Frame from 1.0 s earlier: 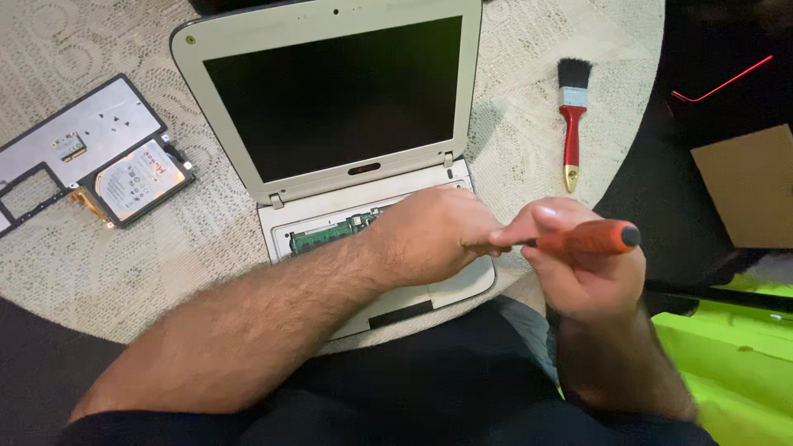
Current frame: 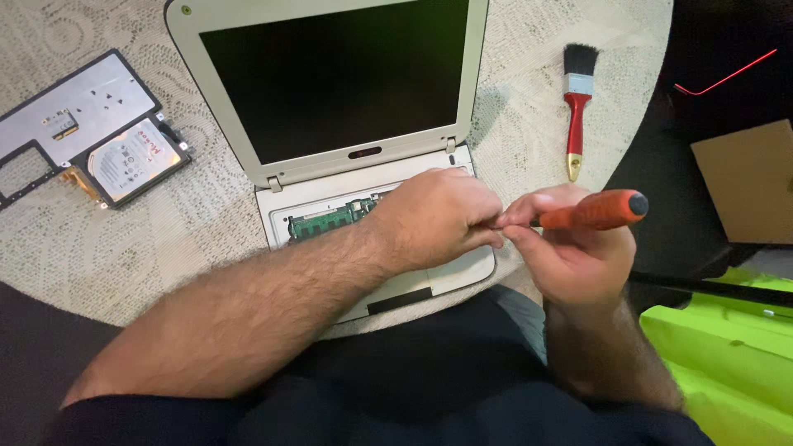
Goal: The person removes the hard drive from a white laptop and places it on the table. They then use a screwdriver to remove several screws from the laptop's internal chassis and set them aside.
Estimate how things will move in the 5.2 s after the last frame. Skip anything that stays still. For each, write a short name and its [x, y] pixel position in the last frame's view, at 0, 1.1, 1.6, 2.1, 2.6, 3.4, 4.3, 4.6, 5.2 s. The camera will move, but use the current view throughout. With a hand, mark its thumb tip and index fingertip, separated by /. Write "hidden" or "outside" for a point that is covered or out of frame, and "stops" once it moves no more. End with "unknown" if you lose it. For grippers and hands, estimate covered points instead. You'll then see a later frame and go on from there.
white laptop: [364, 165] [364, 165] [364, 165] [364, 163] [368, 167] [350, 140] [422, 92] [375, 85] [348, 107]
orange-handled screwdriver: [575, 216] [588, 222] [601, 238] [540, 258] [534, 267] [498, 282] [678, 186] [614, 61] [503, 15]
left hand: [502, 243]/[484, 228] [445, 225]/[442, 223] [461, 202]/[459, 195] [247, 4]/outside [258, 45]/[267, 22] outside/[230, 3] [321, 244]/[309, 217] [363, 259]/[364, 227] [367, 320]/[382, 282]
right hand: [504, 231]/[536, 202] [534, 230]/[560, 194] [575, 243]/[587, 267] [530, 269]/[503, 267] [522, 281]/[510, 301] [489, 298]/[461, 301] [621, 151]/[693, 94] [570, 39]/[568, 34] [473, 22]/outside

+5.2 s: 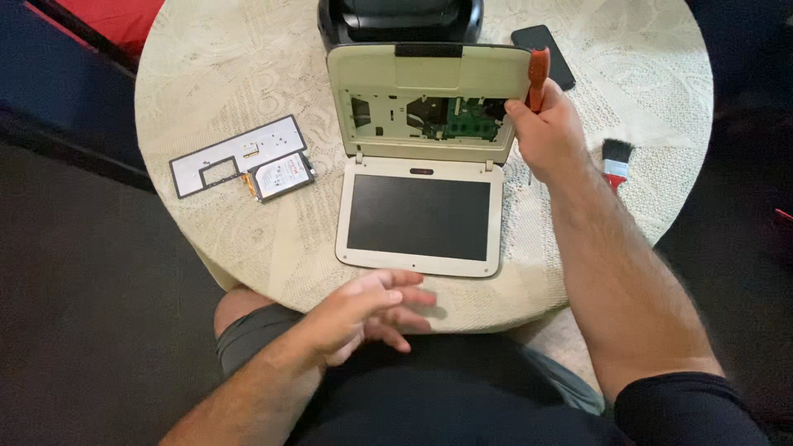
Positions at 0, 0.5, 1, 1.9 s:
white laptop: [423, 159] [419, 137] [425, 159] [425, 159]
orange-handled screwdriver: [535, 102] [570, 74] [588, 145] [534, 121]
left hand: [402, 298]/[421, 282] [355, 250]/[350, 249] [363, 282]/[365, 268] [459, 219]/[474, 187]
right hand: [513, 104]/[509, 85] [552, 63]/[545, 58] [631, 123]/[601, 120] [507, 120]/[583, 82]

